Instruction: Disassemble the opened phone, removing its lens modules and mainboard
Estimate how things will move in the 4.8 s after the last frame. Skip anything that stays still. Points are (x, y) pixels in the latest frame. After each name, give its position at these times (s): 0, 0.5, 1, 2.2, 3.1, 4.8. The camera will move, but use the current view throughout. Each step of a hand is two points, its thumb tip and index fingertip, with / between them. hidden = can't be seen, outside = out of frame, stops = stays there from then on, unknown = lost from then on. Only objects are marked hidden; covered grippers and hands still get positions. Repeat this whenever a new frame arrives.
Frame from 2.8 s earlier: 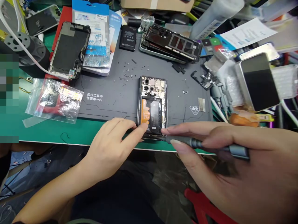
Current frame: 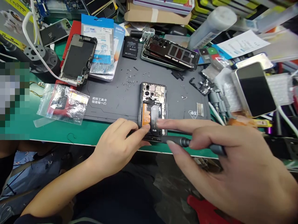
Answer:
gray precision screwdriver: (191, 144) (193, 147) (197, 144) (185, 139) (180, 144) (233, 125)
left hand: (149, 138)/(149, 129) (149, 138)/(149, 128) (148, 138)/(149, 127) (149, 138)/(149, 128) (150, 138)/(148, 131) (138, 133)/(147, 140)
right hand: (174, 147)/(183, 155) (175, 148)/(198, 166) (177, 146)/(195, 152) (158, 143)/(164, 135) (158, 148)/(174, 152) (231, 126)/(229, 123)

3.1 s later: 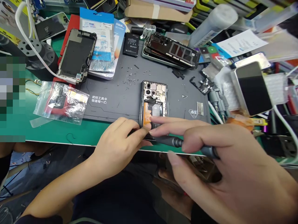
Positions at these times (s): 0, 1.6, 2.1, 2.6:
opened phone with exposed mainboard: (154, 110) (155, 107) (155, 111) (155, 104)
gray precision screwdriver: (183, 144) (230, 123) hidden hidden
left hand: (151, 138)/(148, 131) (139, 133)/(147, 140) (143, 137)/(144, 145) (138, 129)/(140, 136)
right hand: (160, 148)/(177, 152) (228, 125)/(226, 121) unknown

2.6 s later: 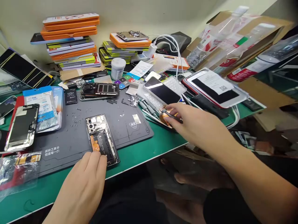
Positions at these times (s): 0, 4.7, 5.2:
opened phone with exposed mainboard: (101, 139) (107, 146) (107, 146)
left hand: (88, 171)/(100, 173) (82, 156)/(76, 145) (63, 155)/(63, 146)

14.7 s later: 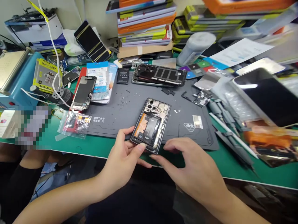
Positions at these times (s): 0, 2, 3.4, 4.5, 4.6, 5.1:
gray precision screwdriver: hidden (182, 150) (162, 147) (166, 148) (166, 148) (162, 149)
left hand: (145, 143)/(135, 131) (129, 149)/(141, 144) (134, 145)/(139, 146) stops
right hand: (155, 152)/(165, 150) (161, 149)/(175, 148) (149, 148)/(167, 160) (155, 146)/(171, 156) (154, 146)/(170, 155) (152, 149)/(166, 165)

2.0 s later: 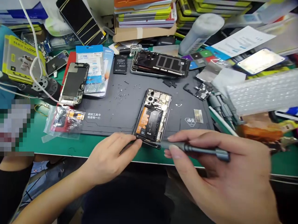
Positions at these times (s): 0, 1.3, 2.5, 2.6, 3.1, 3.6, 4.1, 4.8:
opened phone with exposed mainboard: (153, 118) (148, 118) stops
gray precision screwdriver: (192, 150) (169, 148) (175, 148) (174, 148) (170, 149) (179, 148) (166, 141) (160, 141)
left hand: (129, 149)/(142, 143) (134, 143)/(138, 144) (130, 142)/(136, 143) (130, 142)/(136, 143) (131, 143)/(137, 143) (132, 143)/(137, 144) stops
right hand: (167, 148)/(183, 147) (154, 148)/(175, 162) (160, 146)/(182, 158) (159, 145)/(181, 157) (157, 149)/(176, 168) (156, 144)/(189, 167) (151, 141)/(172, 154) (146, 142)/(152, 143)

